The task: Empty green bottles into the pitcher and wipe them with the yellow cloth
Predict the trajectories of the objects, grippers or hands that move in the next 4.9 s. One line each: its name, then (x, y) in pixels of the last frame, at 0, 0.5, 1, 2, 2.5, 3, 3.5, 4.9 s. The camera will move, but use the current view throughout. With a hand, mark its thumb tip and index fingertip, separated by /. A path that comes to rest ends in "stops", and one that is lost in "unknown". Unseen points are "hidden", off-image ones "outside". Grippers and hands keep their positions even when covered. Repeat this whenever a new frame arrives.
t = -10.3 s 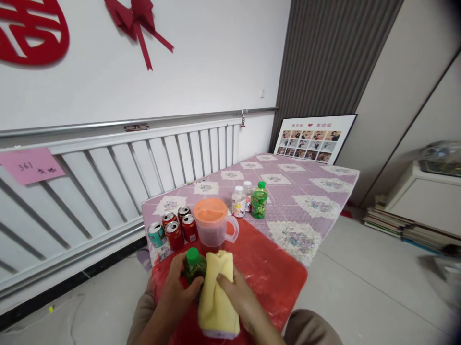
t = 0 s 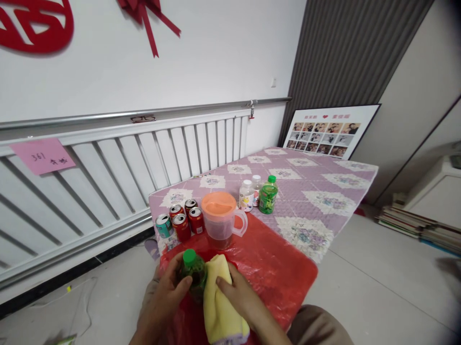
yellow cloth: (223, 302) (218, 287) (224, 301) (221, 292) (221, 299) (221, 295) (221, 302) (220, 293)
right hand: (218, 276)/(215, 262) (216, 265)/(212, 242) (219, 277)/(216, 262) (221, 258)/(217, 248) (221, 268)/(218, 262) (220, 261)/(217, 248) (220, 273)/(216, 265) (220, 261)/(216, 249)

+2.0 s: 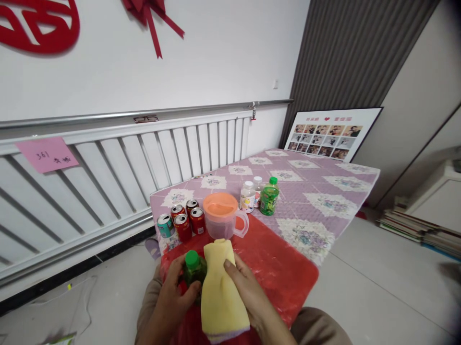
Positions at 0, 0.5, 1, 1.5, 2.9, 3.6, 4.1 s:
yellow cloth: (222, 292) (221, 299) (222, 295) (222, 303) (221, 293) (224, 298) (225, 302)
right hand: (223, 259)/(218, 249) (222, 268)/(219, 263) (222, 262)/(219, 249) (221, 273)/(217, 266) (222, 262)/(218, 250) (223, 267)/(220, 253) (223, 272)/(218, 261)

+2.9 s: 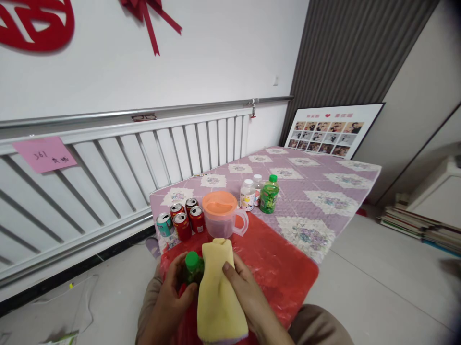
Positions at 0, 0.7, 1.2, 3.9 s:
green plastic bottle: (194, 273) (195, 274) (198, 277) (203, 272)
yellow cloth: (220, 292) (224, 297) (224, 300) (230, 275)
right hand: (221, 260)/(217, 248) (222, 266)/(220, 252) (222, 271)/(218, 259) (223, 257)/(214, 252)

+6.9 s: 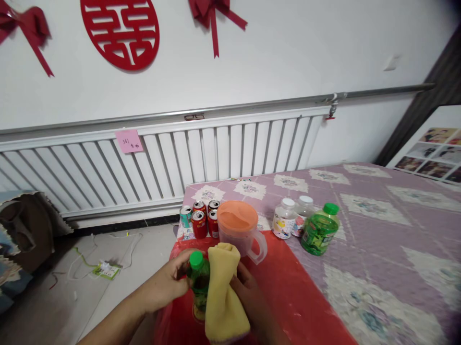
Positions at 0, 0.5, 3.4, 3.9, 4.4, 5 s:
green plastic bottle: (200, 283) (199, 283) (209, 286) (211, 286) (206, 288) (205, 284)
yellow cloth: (226, 297) (228, 296) (238, 307) (239, 303) (238, 313) (232, 304)
left hand: (195, 286)/(209, 260) (197, 286)/(199, 259) (207, 291)/(210, 258) (202, 295)/(218, 261) (211, 293)/(213, 260) (202, 289)/(212, 258)

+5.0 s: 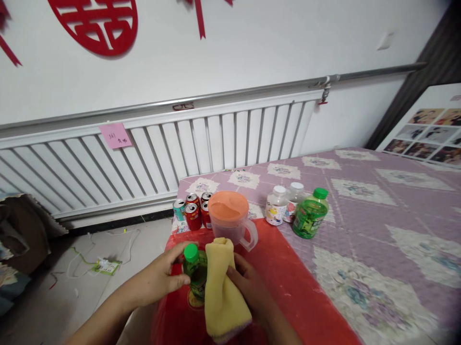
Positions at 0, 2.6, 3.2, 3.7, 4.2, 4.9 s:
green plastic bottle: (196, 273) hidden (198, 267) (193, 273) (186, 266) (185, 265)
yellow cloth: (224, 289) (185, 263) (214, 273) (220, 318) (197, 282) (203, 291)
right hand: (225, 264)/(219, 255) (195, 246)/(181, 239) (218, 254)/(207, 245) (225, 298)/(214, 285) (202, 279)/(210, 252) (207, 288)/(217, 258)

